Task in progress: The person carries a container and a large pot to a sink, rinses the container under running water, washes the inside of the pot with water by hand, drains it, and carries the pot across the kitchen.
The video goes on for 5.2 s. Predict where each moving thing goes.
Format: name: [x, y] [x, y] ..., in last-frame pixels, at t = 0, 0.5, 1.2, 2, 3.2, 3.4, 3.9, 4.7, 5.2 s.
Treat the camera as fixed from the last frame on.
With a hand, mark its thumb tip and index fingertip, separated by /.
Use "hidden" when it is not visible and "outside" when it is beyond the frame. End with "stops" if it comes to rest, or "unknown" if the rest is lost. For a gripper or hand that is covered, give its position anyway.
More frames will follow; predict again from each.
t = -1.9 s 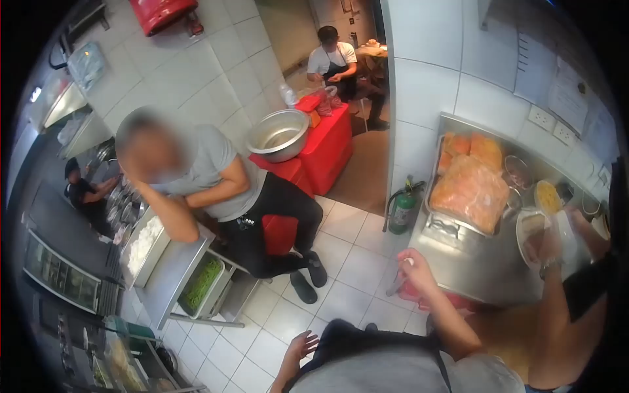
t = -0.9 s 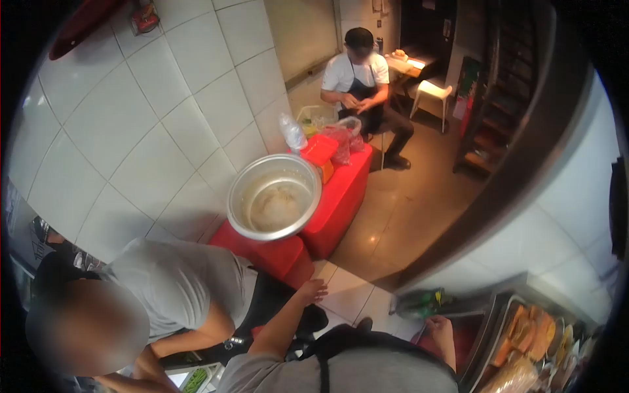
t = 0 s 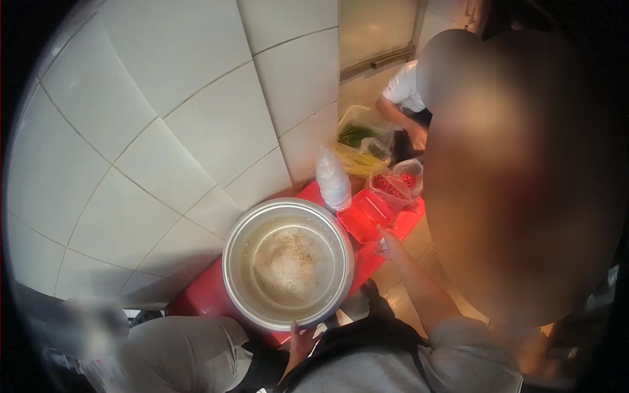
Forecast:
large metal pot: [288, 263] [287, 264] [312, 350] outside outside hidden hidden hidden hidden
red plastic container: [366, 215] [371, 217] [342, 266] [321, 372] outside outside outside hidden hidden
left hand: [294, 321]/[307, 319] [315, 313]/[312, 306] [364, 377]/[357, 377] outside unknown
right hand: [379, 226]/[379, 234] [385, 231]/[384, 231] [343, 265]/[332, 268] [321, 366]/[320, 370] outside outside outside unknown

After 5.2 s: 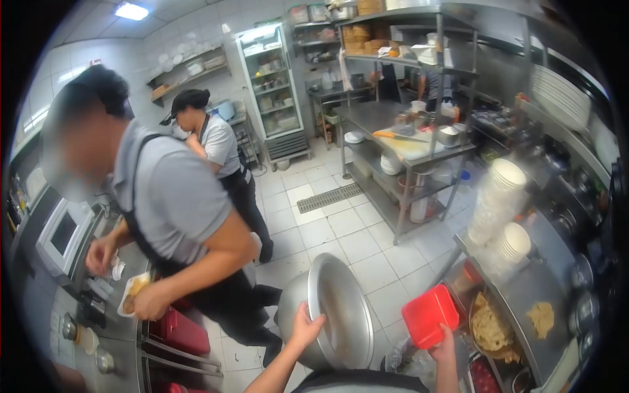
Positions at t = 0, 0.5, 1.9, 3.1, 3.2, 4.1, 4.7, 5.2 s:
large metal pot: [326, 316] [307, 240] [261, 169] [298, 101] [304, 97] [323, 88] stops
red plastic container: [430, 315] [392, 249] [327, 159] [316, 111] [323, 106] [335, 82] [341, 81] [337, 74]
left hand: [323, 316]/[314, 304] [308, 224]/[301, 218] [266, 150]/[262, 151] [288, 88]/[289, 87] [293, 85]/[293, 84] [308, 81]/[308, 80] [310, 86]/[307, 89] [334, 73]/[333, 73]
right hand: [443, 326]/[435, 321] [401, 250]/[398, 252] [329, 157]/[329, 161] [315, 111]/[315, 112] [322, 106]/[322, 107] [336, 82]/[336, 82] [343, 78]/[342, 79] [339, 72]/[338, 74]

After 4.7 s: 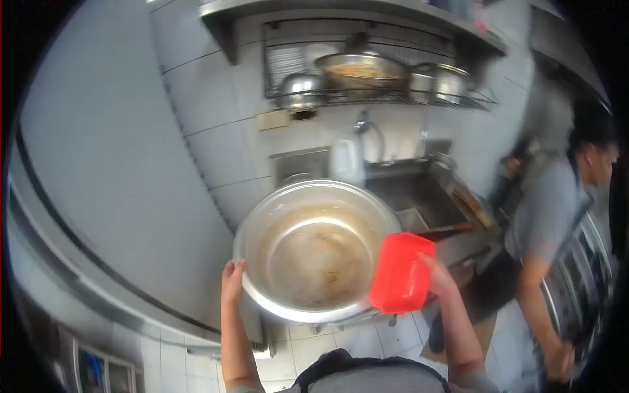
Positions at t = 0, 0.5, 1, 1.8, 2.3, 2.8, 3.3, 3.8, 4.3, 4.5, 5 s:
red plastic container: [402, 273] [395, 220] [420, 201] [422, 200] [413, 216] [415, 231] [414, 187] [417, 180] [417, 181] [416, 180] [403, 182]
small white cap: hidden hidden hidden hidden [415, 173] [357, 251] stops
dish sponge: hidden hidden hidden hidden hidden hidden hidden [440, 160] [441, 161] [424, 159] [402, 183]
left hand: [242, 262]/[235, 259] [386, 220]/[377, 207] [415, 209]/[403, 210] [418, 199]/[406, 205] [409, 218]/[402, 216] [405, 223]/[405, 224] [406, 182]/[403, 184] [410, 172]/[402, 174] [410, 170]/[401, 171] [407, 171]/[398, 172] [396, 175]/[388, 175]
right hand: [420, 254]/[410, 253] [409, 194]/[400, 201] [429, 161]/[428, 154] [435, 171]/[431, 175] [432, 174]/[422, 170] [392, 187]/[386, 186] [431, 155]/[430, 156] [443, 154]/[441, 147] [446, 152]/[441, 148] [433, 160]/[427, 152] [413, 181]/[410, 182]

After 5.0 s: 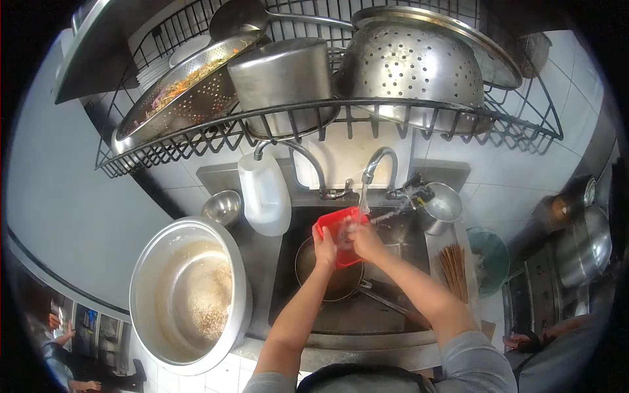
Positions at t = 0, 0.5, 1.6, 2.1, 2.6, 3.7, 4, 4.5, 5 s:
red plastic container: [342, 236] [334, 243] [339, 245] [338, 246] [338, 254] [321, 249] [332, 262] [346, 260] [377, 251]
dish sponge: [347, 234] [355, 263] [348, 248] [338, 250] [334, 256] [344, 247] [353, 267] [357, 223] [442, 204]
left hand: [327, 225]/[323, 219] [318, 226]/[316, 220] [327, 255]/[321, 252] [322, 254]/[317, 249] [318, 248]/[315, 242] [319, 256]/[304, 253] [313, 255]/[307, 248] [332, 255]/[332, 244] [372, 215]/[375, 214]
right hand: [354, 241]/[350, 240] [359, 277]/[350, 265] [346, 275]/[344, 274] [339, 283]/[337, 275] [335, 276]/[328, 260] [326, 287]/[320, 275] [358, 280]/[350, 276] [352, 229]/[356, 218] [392, 237]/[395, 215]

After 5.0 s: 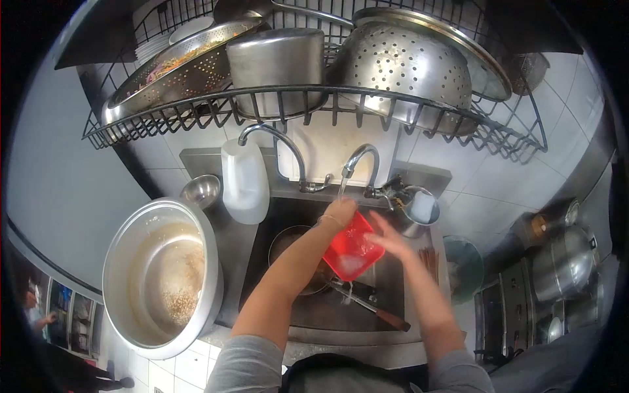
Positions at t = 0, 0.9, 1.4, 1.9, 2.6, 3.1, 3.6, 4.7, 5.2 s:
red plastic container: [352, 247] [318, 228] [312, 239] [327, 229] [322, 229] [315, 246] [324, 241] [249, 386] hidden
left hand: [349, 211]/[352, 210] [331, 259]/[330, 251] [304, 215]/[303, 220] [342, 225]/[333, 208] [291, 227]/[292, 222] [292, 235]/[291, 235] [307, 210]/[313, 221] outside/[252, 386] unknown
right hand: [368, 233]/[372, 213] [337, 217]/[335, 213] [312, 222]/[319, 223] [345, 217]/[341, 213] [304, 267]/[305, 257] [342, 257]/[334, 248] [344, 223]/[343, 226] [302, 310]/[291, 305] unknown

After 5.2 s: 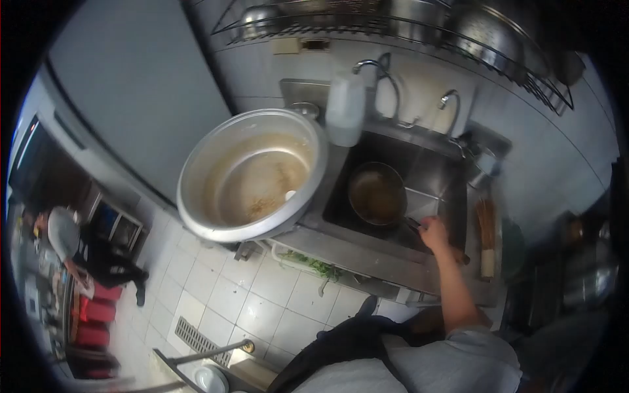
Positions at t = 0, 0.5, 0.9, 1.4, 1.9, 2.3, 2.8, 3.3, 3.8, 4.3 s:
large metal pot: [253, 175] [253, 175] [253, 175] [253, 175] [319, 193] [449, 219] [466, 209] [464, 217] [464, 218] [449, 195]
bamboo wok brush: [486, 236] [485, 236] [406, 210] hidden hidden hidden hidden hidden hidden hidden

